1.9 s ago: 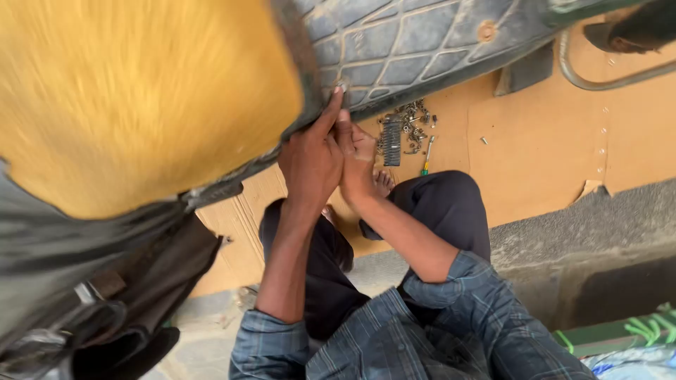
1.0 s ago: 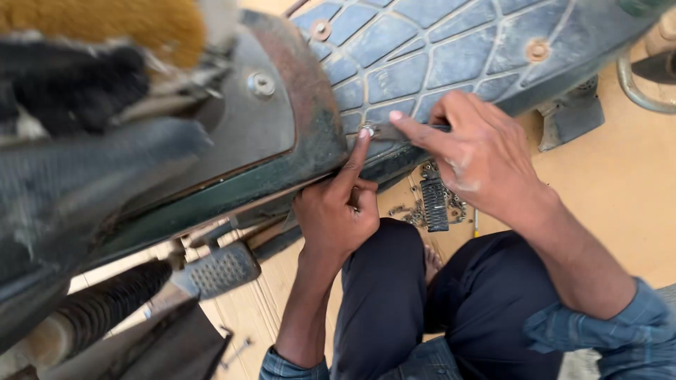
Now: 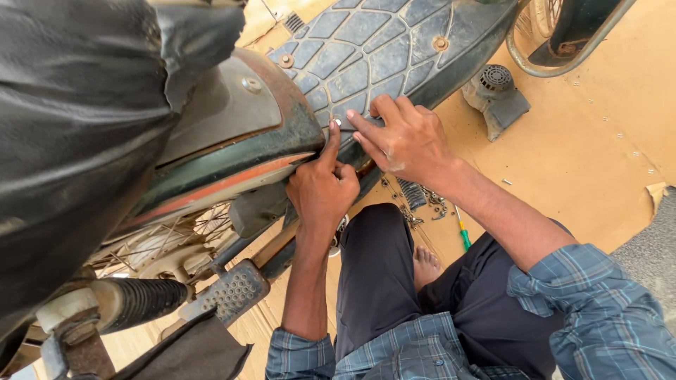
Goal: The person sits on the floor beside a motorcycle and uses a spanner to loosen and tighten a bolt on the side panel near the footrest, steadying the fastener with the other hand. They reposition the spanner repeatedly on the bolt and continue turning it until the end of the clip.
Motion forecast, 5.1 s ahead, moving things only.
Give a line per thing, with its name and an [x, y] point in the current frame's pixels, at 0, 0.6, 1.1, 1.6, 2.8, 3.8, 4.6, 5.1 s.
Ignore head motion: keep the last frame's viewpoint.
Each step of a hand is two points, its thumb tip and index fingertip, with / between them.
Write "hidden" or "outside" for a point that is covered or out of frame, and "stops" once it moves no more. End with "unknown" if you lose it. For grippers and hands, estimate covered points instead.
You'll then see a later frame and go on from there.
flat dark metal spanner: [359, 123] [365, 130] [362, 128] [358, 129] [348, 144] [354, 133] [351, 120] [357, 127]
left hand: [338, 165]/[337, 122] [338, 165]/[338, 125] [335, 162]/[334, 121] [333, 160]/[342, 122] [332, 163]/[338, 112] [327, 164]/[341, 117] [326, 157]/[334, 113] [328, 153]/[336, 109]
right hand: [359, 137]/[349, 113] [360, 136]/[377, 125] [368, 129]/[384, 148] [367, 135]/[373, 150] [347, 158]/[343, 173] [363, 141]/[374, 144] [360, 123]/[368, 137] [365, 133]/[371, 155]

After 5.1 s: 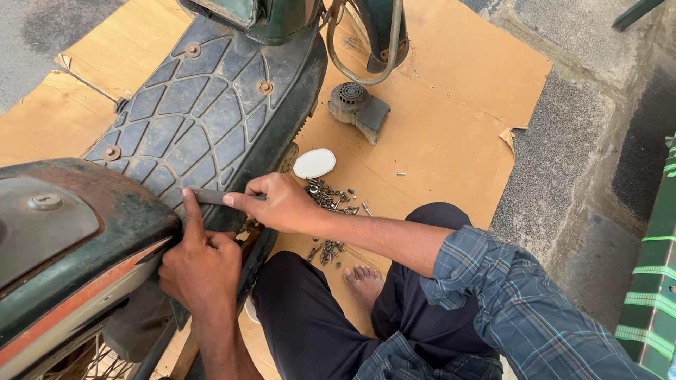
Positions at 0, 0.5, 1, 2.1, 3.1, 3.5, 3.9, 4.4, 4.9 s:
flat dark metal spanner: [219, 197] [215, 194] [216, 202] [214, 205] [215, 209] [211, 211] [214, 213] [216, 198] [208, 197]
left hand: [208, 236]/[190, 193] [211, 234]/[186, 191] [217, 236]/[184, 197] [219, 234]/[181, 190] [220, 228]/[190, 193] [217, 250]/[182, 213] [219, 245]/[188, 205] [220, 242]/[182, 206] [220, 241]/[182, 205]
right hand: [227, 200]/[252, 213] [220, 192]/[251, 207] [222, 206]/[247, 220] [221, 210]/[244, 223] [219, 217]/[241, 234] [217, 222]/[228, 249] [229, 224]/[244, 251] [224, 204]/[265, 211] [214, 200]/[255, 201]

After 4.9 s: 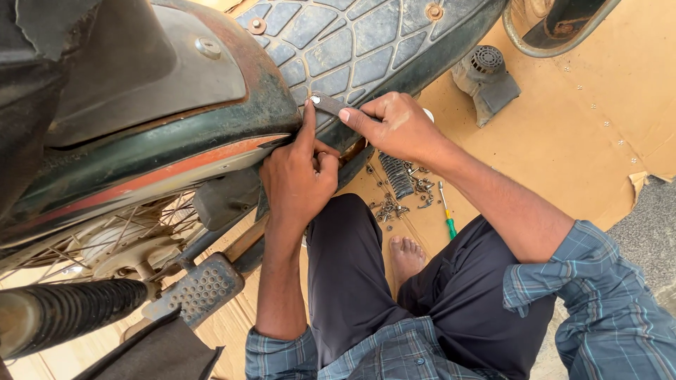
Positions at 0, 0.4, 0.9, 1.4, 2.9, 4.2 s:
left hand: [324, 155]/[309, 102] [324, 155]/[309, 102] [325, 153]/[307, 100] [324, 152]/[301, 93] [321, 149]/[301, 88] [325, 154]/[306, 89]
right hand: [342, 113]/[372, 137] [340, 113]/[377, 142] [339, 111]/[372, 142] [333, 118]/[361, 154] [352, 117]/[384, 149] [346, 112]/[376, 139]

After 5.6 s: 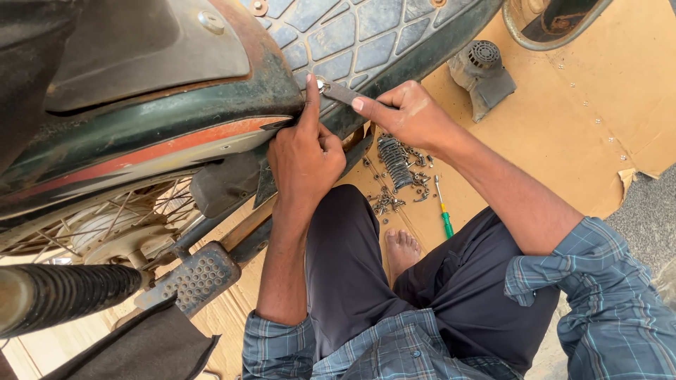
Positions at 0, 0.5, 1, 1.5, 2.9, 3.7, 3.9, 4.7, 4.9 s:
left hand: [323, 137]/[307, 75] [322, 137]/[309, 79] [321, 135]/[308, 70] [324, 139]/[309, 77] [328, 139]/[305, 76] [335, 149]/[328, 103] [376, 179]/[361, 150] [345, 140]/[333, 119] [345, 144]/[332, 119]
right hand: [355, 103]/[388, 133] [352, 104]/[382, 134] [351, 96]/[385, 122] [350, 89]/[394, 110] [355, 95]/[380, 131] [359, 88]/[394, 114] [354, 86]/[389, 111] [343, 104]/[369, 144] [348, 104]/[366, 145]

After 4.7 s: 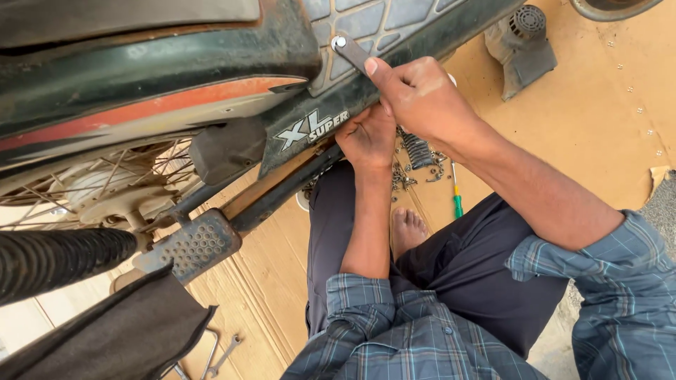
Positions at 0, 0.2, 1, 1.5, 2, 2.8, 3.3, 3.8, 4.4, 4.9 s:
flat dark metal spanner: [359, 58] [363, 56] [347, 110] [368, 51] [360, 61] [380, 71] [366, 50] [362, 56] [372, 54] [366, 47]
left hand: [363, 110]/[353, 85] [363, 115]/[352, 84] [348, 128]/[344, 118] [351, 116]/[342, 77] [340, 130]/[365, 84] [380, 113]/[355, 93] [375, 104]/[366, 98] [392, 118]/[389, 91] [346, 115]/[347, 80] [346, 115]/[350, 83]
right hand: [368, 66]/[391, 116] [374, 66]/[388, 117] [365, 126]/[374, 177] [385, 45]/[420, 87] [377, 62]/[385, 108] [392, 74]/[415, 122] [381, 54]/[419, 93] [377, 65]/[392, 110] [385, 61]/[423, 97] [377, 59]/[416, 90]

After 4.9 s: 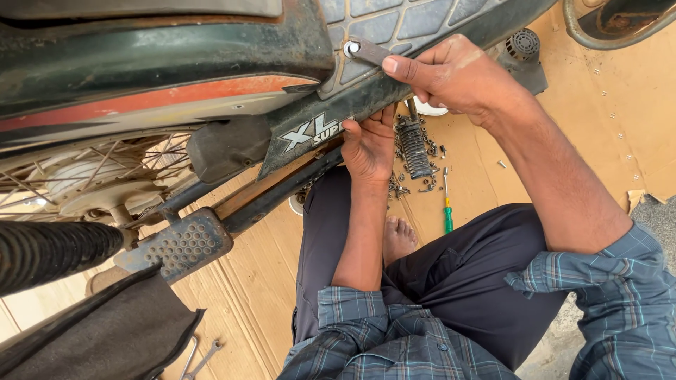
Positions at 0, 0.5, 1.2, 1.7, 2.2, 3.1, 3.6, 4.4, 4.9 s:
flat dark metal spanner: [376, 56] [377, 53] [373, 65] [370, 65] [362, 79] [389, 52] [399, 46] [372, 50] [383, 57]
silver hex bolt: [354, 47] [353, 47] [355, 48] [356, 46] [348, 49] [348, 49] [348, 49] [339, 54] [351, 60]
left hand: [350, 123]/[354, 90] [350, 122]/[355, 88] [356, 122]/[358, 92] [364, 118]/[365, 92] [356, 129]/[358, 132] [367, 117]/[362, 89] [369, 121]/[363, 94] [364, 120]/[356, 93] [377, 123]/[373, 101]
right hand: [387, 68]/[424, 102] [389, 61]/[421, 92] [377, 81]/[407, 123] [379, 80]/[390, 124] [367, 103]/[356, 136] [411, 62]/[396, 33] [442, 52]/[414, 42] [423, 52]/[394, 41] [438, 75]/[409, 53]

